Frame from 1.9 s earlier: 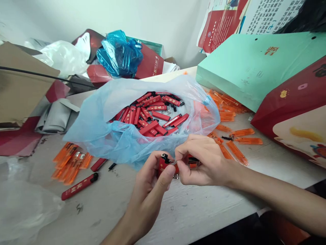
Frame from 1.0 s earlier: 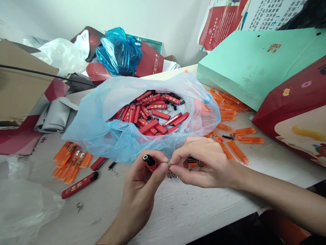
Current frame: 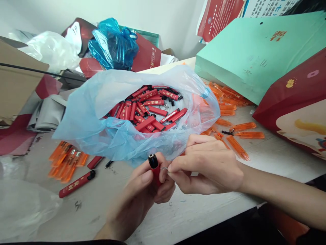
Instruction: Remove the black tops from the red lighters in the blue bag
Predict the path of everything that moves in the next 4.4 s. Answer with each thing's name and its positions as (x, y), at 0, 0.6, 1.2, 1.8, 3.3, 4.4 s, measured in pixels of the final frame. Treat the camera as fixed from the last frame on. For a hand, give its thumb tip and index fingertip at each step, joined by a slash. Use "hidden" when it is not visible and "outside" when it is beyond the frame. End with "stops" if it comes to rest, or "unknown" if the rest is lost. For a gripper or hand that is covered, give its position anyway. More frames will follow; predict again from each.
red lighter with black top: (155, 169) (147, 166) (144, 169) (138, 179) (136, 171) (135, 170)
tiny metal lighter clip: (167, 169) (164, 167) (164, 166) (164, 171) (163, 159) (163, 158)
left hand: (153, 168)/(162, 184) (147, 153)/(148, 183) (140, 162)/(144, 181) (164, 172)/(164, 175) (160, 158)/(162, 169) (158, 157)/(163, 166)
right hand: (168, 164)/(174, 179) (169, 166)/(170, 175) (168, 168)/(170, 174) (172, 177)/(169, 182) (167, 158)/(169, 162) (167, 159)/(169, 163)

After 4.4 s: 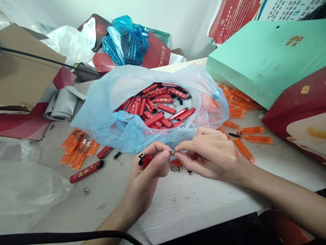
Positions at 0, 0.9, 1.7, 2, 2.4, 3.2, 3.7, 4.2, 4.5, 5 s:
red lighter with black top: (146, 161) (145, 162) (145, 162) (145, 162) (145, 162) (146, 169) (142, 175) stops
left hand: (168, 150)/(171, 159) (169, 149)/(171, 161) (167, 148)/(172, 158) (167, 149)/(171, 160) (169, 149)/(167, 164) (171, 154)/(170, 153) (173, 154)/(172, 158) (170, 155)/(173, 156) stops

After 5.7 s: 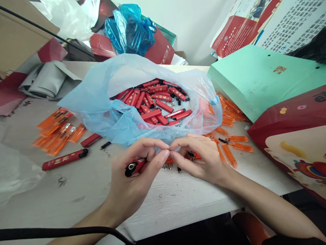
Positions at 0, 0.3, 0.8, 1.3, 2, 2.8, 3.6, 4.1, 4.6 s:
red lighter with black top: (137, 167) (132, 170) (122, 176) (102, 189) (168, 177) (166, 177) (138, 153) (139, 155) (139, 157)
tiny metal lighter clip: (169, 149) (180, 135) (176, 141) (180, 134) (185, 124) (182, 127) (175, 141) (173, 143) (173, 144)
small black plastic lighter part: hidden (178, 167) (178, 167) (178, 167) (178, 167) (175, 163) (165, 146) stops
right hand: (171, 151)/(171, 153) (181, 140)/(181, 139) (179, 144)/(178, 145) (183, 141)/(181, 141) (189, 127)/(188, 131) (187, 130)/(185, 133) (178, 141)/(177, 146) (176, 143)/(176, 148) (178, 142)/(178, 150)

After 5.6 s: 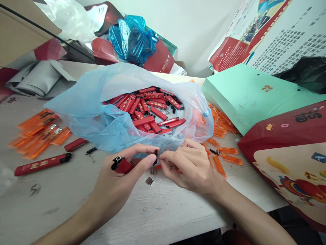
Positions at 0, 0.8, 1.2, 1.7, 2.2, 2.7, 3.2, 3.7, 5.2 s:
red lighter with black top: (124, 165) (127, 167) (128, 168) (143, 169) (141, 166) (150, 157) (149, 162) (150, 166) (152, 166)
tiny metal lighter clip: (159, 157) (165, 151) (170, 145) (167, 148) (163, 158) (159, 160) (159, 157) (160, 158) (161, 165)
small black plastic lighter part: (155, 157) (157, 156) (158, 156) (159, 157) hidden hidden hidden hidden (164, 155)
left hand: (153, 155)/(159, 154) (155, 156)/(159, 155) (157, 157)/(161, 156) (157, 161)/(162, 158) (156, 158)/(161, 154) (150, 160)/(157, 168) (148, 162)/(157, 165) (149, 163)/(155, 173) (155, 168)/(160, 178)
right hand: (163, 156)/(163, 162) (169, 149)/(169, 156) (174, 146)/(171, 151) (172, 149)/(169, 153) (167, 157)/(166, 164) (165, 160)/(164, 167) (161, 157)/(162, 161) (162, 157)/(163, 161) (167, 164)/(167, 172)

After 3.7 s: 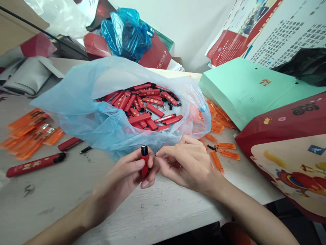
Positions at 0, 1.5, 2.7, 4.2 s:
red lighter with black top: (145, 163) (148, 164) (146, 171) (148, 175)
tiny metal lighter clip: (155, 156) (155, 162) (154, 171) (156, 172)
left hand: (144, 161)/(150, 170) (151, 166)/(156, 176) (151, 176)/(156, 181) (153, 177)/(161, 184)
right hand: (157, 155)/(158, 158) (162, 161)/(163, 170) (160, 168)/(159, 180) (159, 172)/(162, 183)

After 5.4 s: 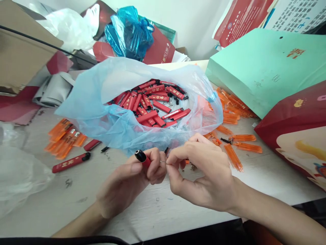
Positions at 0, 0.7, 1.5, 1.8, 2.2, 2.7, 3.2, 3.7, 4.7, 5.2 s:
red lighter with black top: (145, 161) (145, 170) (147, 169) (147, 172) (145, 170) (134, 159) (135, 152) hidden hidden hidden
tiny metal lighter clip: (164, 162) (158, 161) (156, 164) hidden hidden hidden hidden hidden hidden hidden
left hand: (147, 164)/(146, 180) (143, 169)/(147, 182) (148, 164)/(155, 170) (148, 168)/(153, 175) (149, 166)/(148, 174) (142, 153)/(143, 164) (145, 147)/(148, 155) (139, 111)/(140, 118) (146, 92)/(147, 83) (145, 101)/(148, 82)
right hand: (173, 166)/(172, 171) (165, 163)/(161, 166) (164, 165)/(160, 168) (162, 168)/(160, 173) (158, 171)/(161, 172) (140, 156)/(142, 164) (152, 153)/(152, 159) (170, 109)/(169, 111) (180, 81)/(175, 79) (172, 102)/(166, 90)

